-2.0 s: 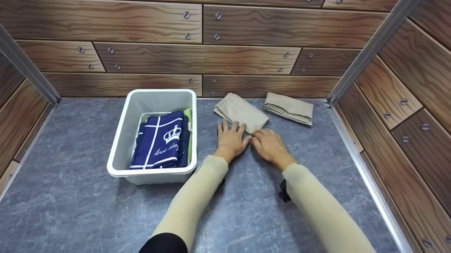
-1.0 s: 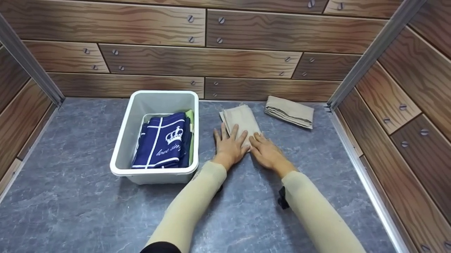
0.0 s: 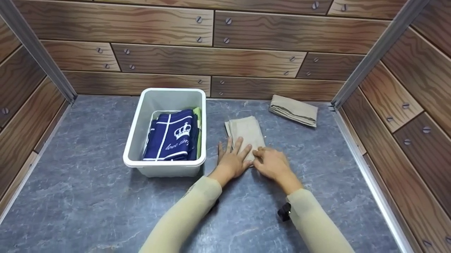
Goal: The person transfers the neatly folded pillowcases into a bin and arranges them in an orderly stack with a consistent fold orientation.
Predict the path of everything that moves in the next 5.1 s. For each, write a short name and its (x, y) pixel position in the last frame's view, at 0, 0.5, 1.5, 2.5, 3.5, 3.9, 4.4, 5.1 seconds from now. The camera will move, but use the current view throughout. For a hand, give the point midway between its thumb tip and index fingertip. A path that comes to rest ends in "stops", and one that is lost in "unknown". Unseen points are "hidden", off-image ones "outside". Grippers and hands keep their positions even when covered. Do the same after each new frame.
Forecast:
folded beige pillowcase: (246, 139) (246, 146) (248, 152) (248, 157) stops
right hand: (259, 157) (260, 165) (261, 159) (256, 153) (257, 149) (256, 150) (262, 155) (283, 146)

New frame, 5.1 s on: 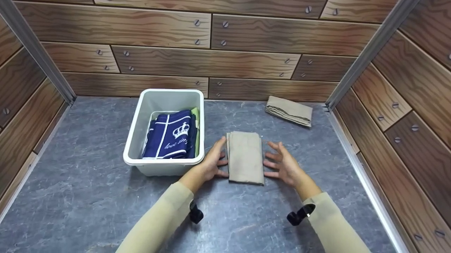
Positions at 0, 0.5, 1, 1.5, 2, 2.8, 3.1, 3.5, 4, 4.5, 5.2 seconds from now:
left hand: (232, 142) (236, 146) (237, 145) (238, 144) (240, 146) (240, 142) (240, 140) (239, 141) (238, 143) (239, 145) (242, 154)

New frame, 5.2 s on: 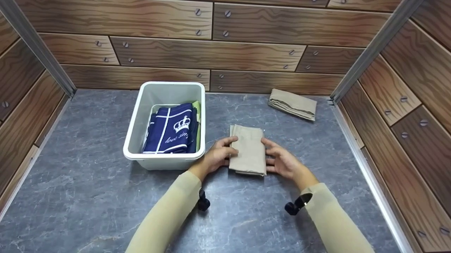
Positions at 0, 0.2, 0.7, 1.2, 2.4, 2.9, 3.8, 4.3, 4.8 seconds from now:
folded beige pillowcase: (247, 150) (248, 150) (248, 150) (249, 150) (261, 142) (262, 138) (254, 126) (250, 120) (246, 117)
left hand: (244, 148) (244, 151) (244, 153) (245, 153) (256, 145) (257, 141) (249, 128) (245, 124) (241, 121)
right hand: (270, 148) (270, 152) (268, 155) (269, 156) (282, 149) (283, 147) (276, 134) (272, 130) (268, 126)

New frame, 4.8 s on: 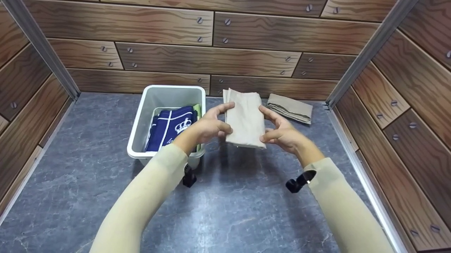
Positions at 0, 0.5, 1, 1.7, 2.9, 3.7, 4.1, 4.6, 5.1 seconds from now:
folded beige pillowcase: (245, 119) (239, 117) (232, 114) (221, 113) (202, 112) (193, 114) (188, 112) (185, 113) (183, 114)
left hand: (240, 123) (235, 121) (228, 119) (216, 116) (197, 117) (189, 118) (185, 117) (182, 117) (180, 119)
right hand: (266, 128) (261, 126) (254, 122) (243, 120) (226, 119) (218, 120) (214, 120) (210, 119) (206, 121)

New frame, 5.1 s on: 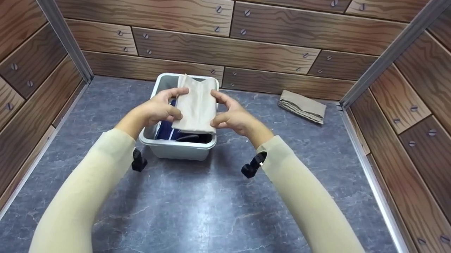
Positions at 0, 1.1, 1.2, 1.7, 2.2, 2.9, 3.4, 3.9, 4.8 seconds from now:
folded beige pillowcase: (196, 105) (189, 108) (189, 107) (187, 110) (187, 110) (186, 110) (184, 110) (184, 111) (185, 120)
left hand: (193, 109) (186, 110) (185, 111) (184, 114) (184, 114) (184, 116) (182, 116) (182, 118) (193, 117)
right hand: (219, 113) (212, 114) (211, 115) (210, 116) (209, 116) (208, 118) (207, 119) (205, 119) (222, 119)

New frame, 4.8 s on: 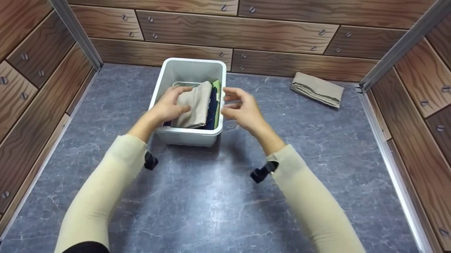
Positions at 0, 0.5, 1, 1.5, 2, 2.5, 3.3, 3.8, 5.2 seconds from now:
folded beige pillowcase: (318, 89) (318, 89) (318, 89) (318, 87) (316, 87) (307, 94) (295, 108) (294, 110) (288, 116)
left hand: (199, 103) (288, 129) (304, 116) (314, 116) unknown
right hand: (230, 105) (291, 108) (322, 105) (323, 103) (318, 105) (308, 116) (304, 134) (296, 135) (291, 133)

